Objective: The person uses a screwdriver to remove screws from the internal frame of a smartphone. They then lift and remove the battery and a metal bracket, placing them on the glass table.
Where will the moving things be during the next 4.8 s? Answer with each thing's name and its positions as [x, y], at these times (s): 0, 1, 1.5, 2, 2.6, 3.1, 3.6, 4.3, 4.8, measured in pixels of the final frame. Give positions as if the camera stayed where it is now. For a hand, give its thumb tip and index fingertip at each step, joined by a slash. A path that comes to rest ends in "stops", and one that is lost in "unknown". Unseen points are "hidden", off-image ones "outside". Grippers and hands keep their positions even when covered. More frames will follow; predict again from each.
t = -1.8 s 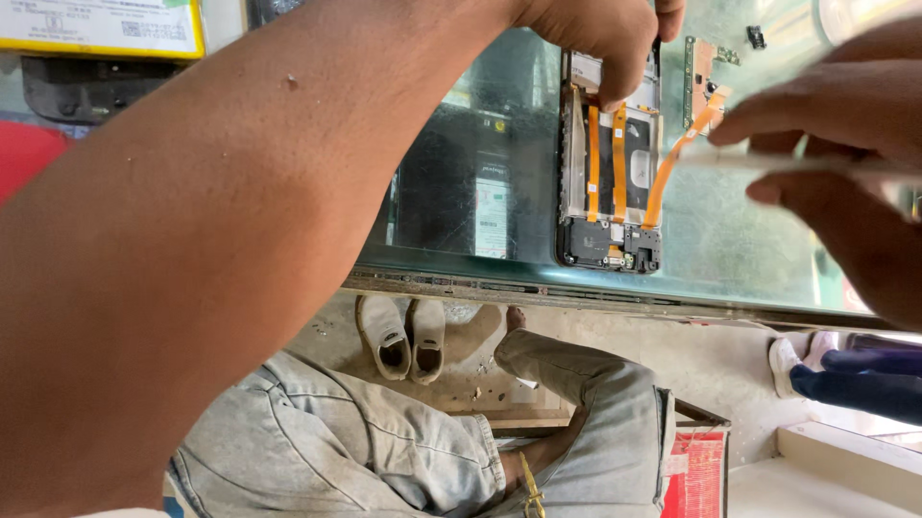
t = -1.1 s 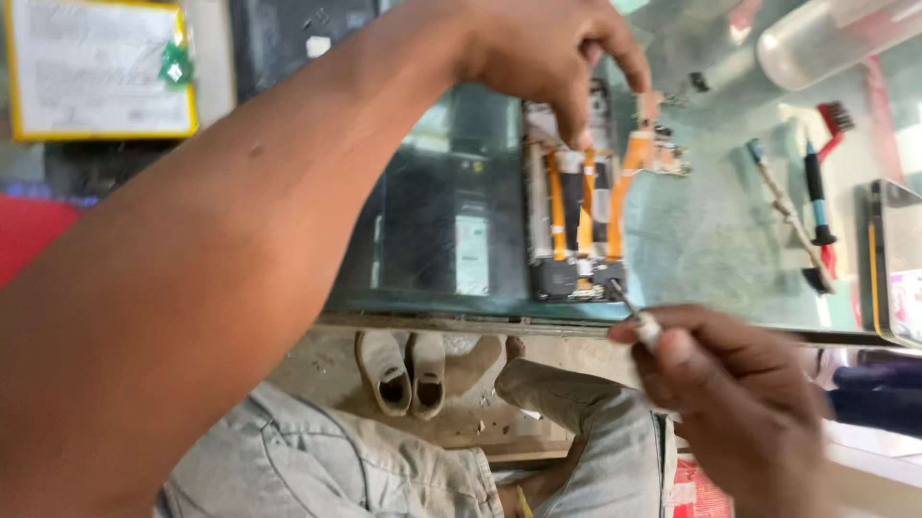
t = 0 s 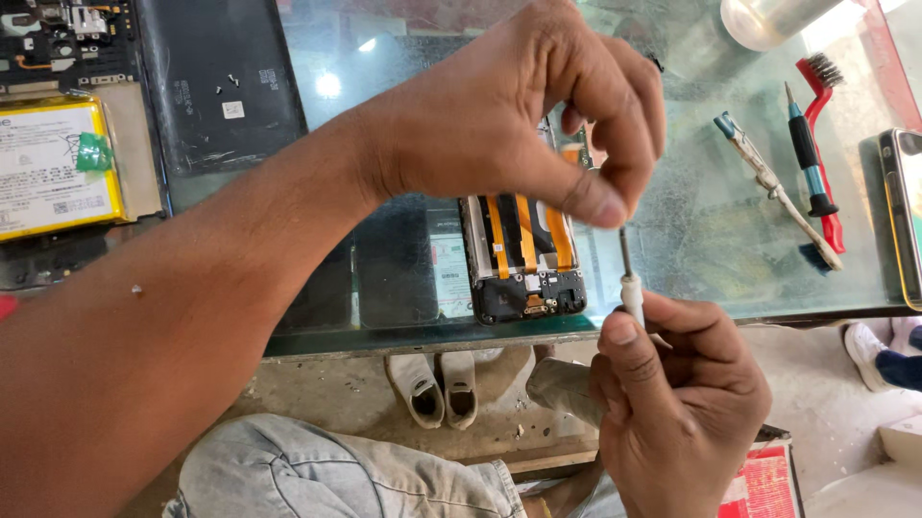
opened smartphone frame with orange ribbon cables: [520, 223] [520, 223] [520, 223] [520, 223] [524, 196] [517, 201] [515, 209] [503, 205] [552, 192]
white screwdriver: [632, 302] [625, 313] [623, 315] [613, 293] [605, 247] [625, 229] [782, 223] [755, 326] [765, 333]
left hand: [623, 228]/[622, 205] [596, 241]/[597, 228] [596, 239]/[590, 226] [555, 37]/[543, 46] [506, 128]/[531, 76] [493, 129]/[534, 72] [503, 135]/[526, 76] [527, 159]/[509, 114] [553, 124]/[520, 90]
right hand: [621, 323]/[631, 311] [604, 325]/[631, 318] [603, 328]/[634, 324] [632, 293]/[632, 272] [566, 266]/[567, 259] [579, 249]/[582, 232] [753, 245]/[787, 227] [743, 325]/[839, 231] [736, 330]/[877, 267]

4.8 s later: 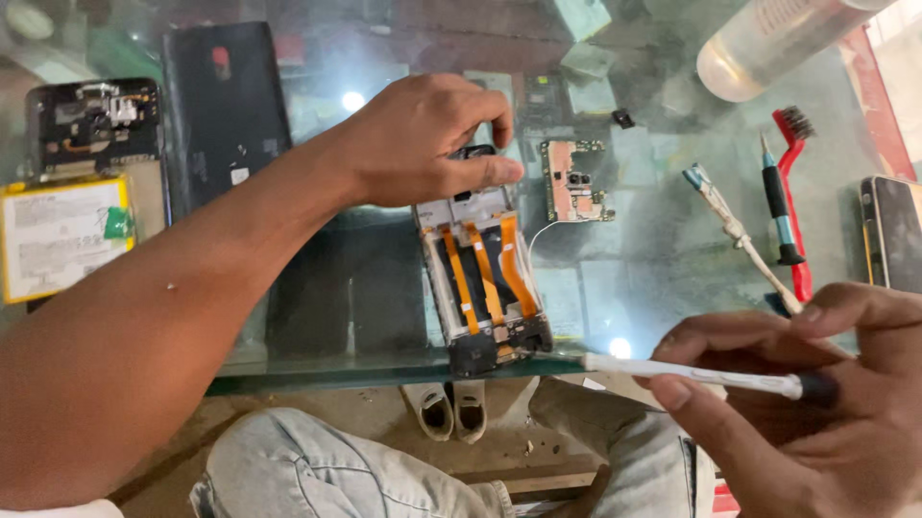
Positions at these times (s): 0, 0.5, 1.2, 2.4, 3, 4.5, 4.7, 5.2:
opened smartphone frame with orange ribbon cables: [481, 262] [506, 255] [474, 272] [484, 265] [474, 258] [469, 256] [472, 262] [464, 253]
white screwdriver: [691, 374] [635, 375] [625, 334] hidden hidden hidden hidden hidden
left hand: [513, 180]/[487, 147] [487, 197]/[499, 154] [456, 218]/[493, 162] [463, 214]/[495, 155] [458, 212]/[492, 153] [467, 212]/[500, 150] [470, 210]/[503, 147] [470, 202]/[502, 143]
right hand: [670, 370]/[784, 317] [628, 378]/[728, 328] [601, 336]/[709, 258] [527, 378]/[515, 358] [576, 417]/[592, 410] [567, 382]/[579, 366] [608, 362]/[611, 346] [553, 435]/[572, 441]

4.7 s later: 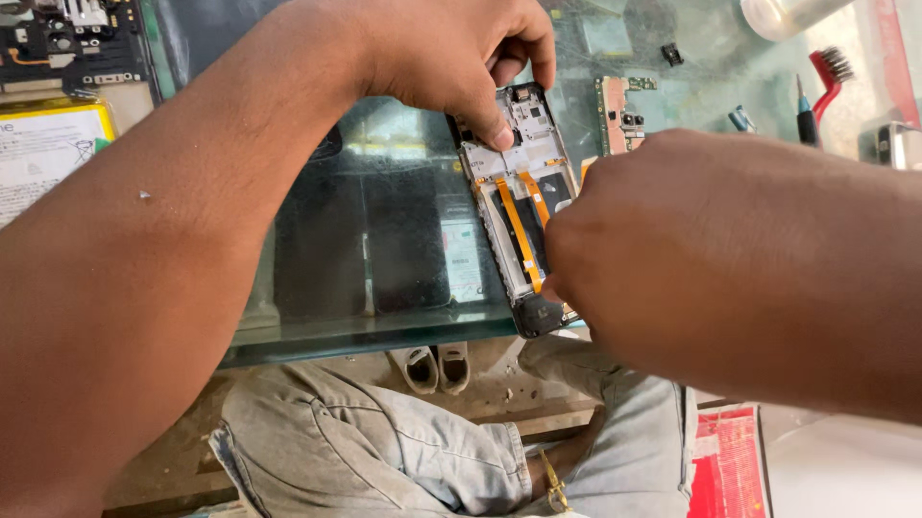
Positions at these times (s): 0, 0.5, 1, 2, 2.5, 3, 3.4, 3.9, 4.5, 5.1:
opened smartphone frame with orange ribbon cables: [524, 204] [519, 189] [526, 190] [543, 183] [551, 190] [542, 191] [542, 183] [550, 174] [549, 175] [546, 187]
white screwdriver: hidden hidden hidden hidden [612, 285] [598, 288] [597, 288] [597, 288] [596, 288] [737, 177]
left hand: [495, 155]/[532, 85] [494, 147]/[531, 80] [500, 144]/[538, 79] [503, 144]/[527, 76] [504, 160]/[515, 73] [518, 159]/[520, 82] [517, 147]/[522, 75] [527, 136]/[534, 66] [521, 134]/[526, 65] [516, 156]/[533, 72]
right hand: [662, 316]/[665, 300] [610, 392]/[638, 397] [630, 303]/[656, 300] [634, 277]/[643, 289] [674, 298]/[712, 300] [652, 313]/[729, 326] [686, 361]/[700, 357] [668, 274]/[737, 293] [684, 316]/[693, 318] [765, 188]/[785, 176]

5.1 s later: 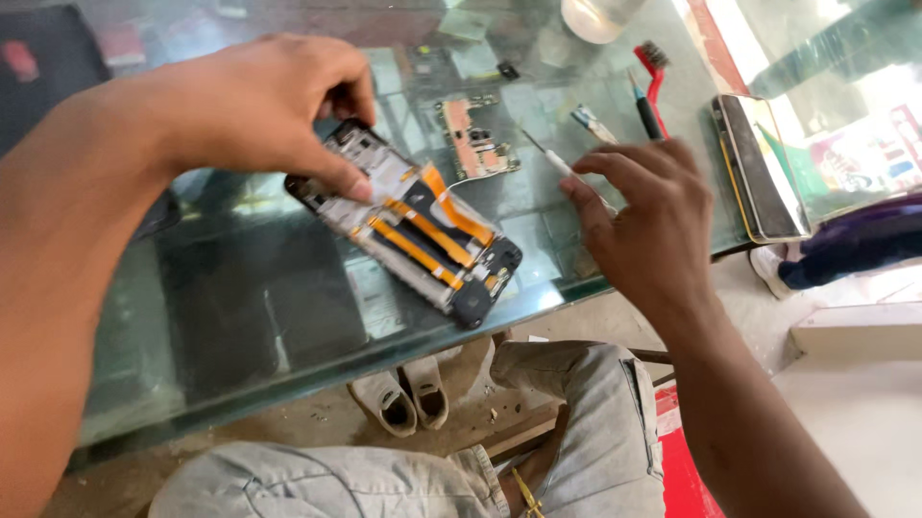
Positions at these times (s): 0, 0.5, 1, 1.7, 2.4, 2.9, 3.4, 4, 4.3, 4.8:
black and blue screwdriver: [647, 115] [647, 115] [647, 115] [647, 115] [647, 115] [647, 115] [647, 115] [647, 115] [645, 113] [723, 109]
right hand: [592, 177]/[600, 164] [688, 139]/[698, 125] [624, 188]/[632, 177] [570, 257]/[573, 241] [531, 276]/[532, 254] [520, 253]/[519, 228] [588, 197]/[585, 172] [657, 155]/[679, 143] [666, 142]/[683, 140] [747, 126]/[758, 113]

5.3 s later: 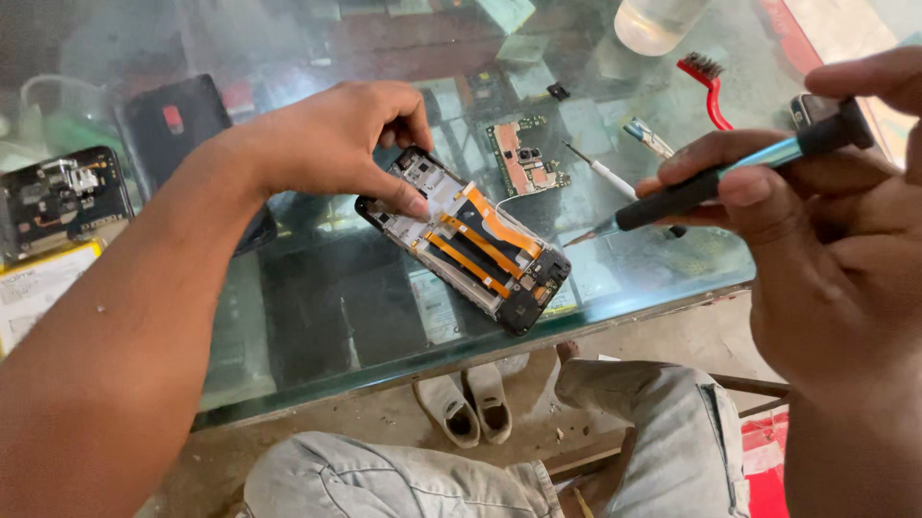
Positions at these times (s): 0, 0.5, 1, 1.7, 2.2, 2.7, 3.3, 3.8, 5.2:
opened smartphone frame with orange ribbon cables: [464, 237] [459, 239] [458, 239] [457, 235] [458, 237] [458, 238] [453, 234] [456, 230] [443, 221]
black and blue screwdriver: hidden [469, 270] [465, 274] [483, 267] [484, 269] [481, 269] [468, 281] [383, 312] hidden
right hand: [746, 172]/[771, 111] [539, 243]/[553, 178] [504, 273]/[529, 205] [505, 257]/[549, 208] [504, 260]/[555, 211] [511, 261]/[560, 216] [513, 292]/[554, 285] [561, 272]/[575, 254] [544, 314]/[517, 280]

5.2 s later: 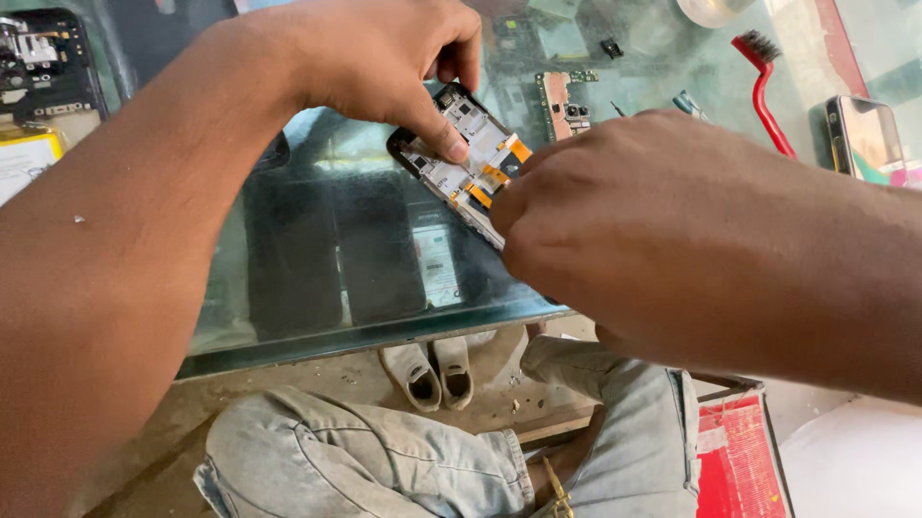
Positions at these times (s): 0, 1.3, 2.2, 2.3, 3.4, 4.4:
opened smartphone frame with orange ribbon cables: [481, 178] [492, 190] [494, 189] stops
black and blue screwdriver: hidden hidden hidden hidden [560, 268] [583, 267]
right hand: [604, 293]/[579, 253] [572, 289]/[667, 271] [645, 273]/[672, 259] [632, 258]/[647, 243] [642, 282]/[644, 281] [633, 273]/[639, 249]

